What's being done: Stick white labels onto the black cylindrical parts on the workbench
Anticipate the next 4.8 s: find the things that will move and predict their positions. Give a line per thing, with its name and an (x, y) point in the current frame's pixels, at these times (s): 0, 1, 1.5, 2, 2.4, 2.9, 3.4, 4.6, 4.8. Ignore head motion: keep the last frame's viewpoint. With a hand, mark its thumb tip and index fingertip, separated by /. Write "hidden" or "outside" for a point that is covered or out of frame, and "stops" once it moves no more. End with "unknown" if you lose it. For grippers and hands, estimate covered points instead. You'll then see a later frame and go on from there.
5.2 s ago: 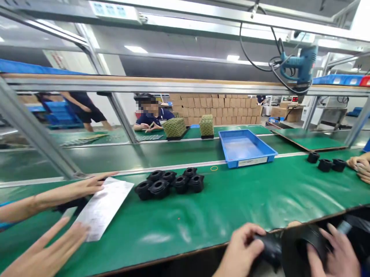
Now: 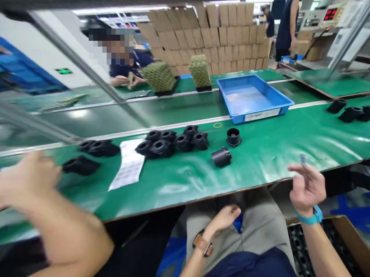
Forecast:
black cylindrical flanged part: (221, 157) (217, 152) (212, 121) (213, 126) (216, 128) (218, 128) (221, 129) (219, 131) (220, 132)
small white label: (303, 160) (246, 137) (232, 105) (229, 109) (227, 111) (226, 112) (222, 114) (221, 118) (218, 122)
left hand: (242, 210)/(241, 215) (217, 152)/(217, 143) (204, 113)/(217, 113) (206, 118)/(217, 118) (208, 118)/(218, 120) (209, 118)/(219, 119) (212, 118)/(222, 118) (210, 121)/(215, 118) (211, 121)/(216, 118)
right hand: (294, 173)/(303, 163) (248, 144)/(246, 135) (237, 118)/(234, 105) (234, 122)/(229, 110) (233, 122)/(228, 112) (230, 124)/(226, 113) (228, 126)/(221, 111) (224, 115)/(227, 125) (221, 117)/(224, 127)

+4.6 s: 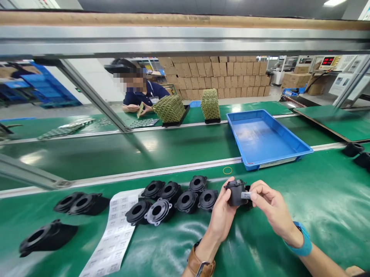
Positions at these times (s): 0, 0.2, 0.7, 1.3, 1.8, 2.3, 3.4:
small white label: (246, 195) (242, 200) stops
left hand: (229, 188)/(233, 178) (230, 189)/(234, 178) (234, 193)/(236, 180) (236, 196)/(236, 179) (236, 197)/(236, 180) (237, 198)/(236, 180) (239, 197)/(234, 179)

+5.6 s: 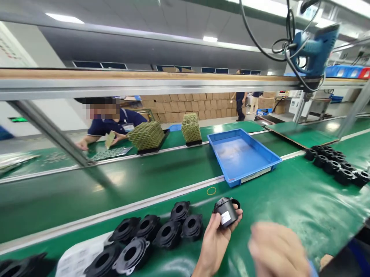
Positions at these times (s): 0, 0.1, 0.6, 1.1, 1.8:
black cylindrical flanged part: (225, 212) (230, 215) (259, 180) (259, 184) (254, 186)
left hand: (219, 213)/(228, 203) (222, 215)/(230, 205) (221, 212)/(226, 205) (239, 223)/(235, 207) (237, 223)/(228, 203)
right hand: (241, 246)/(238, 220) (234, 240)/(231, 210) (255, 180)/(259, 175) (254, 185)/(260, 180) (249, 188)/(254, 176)

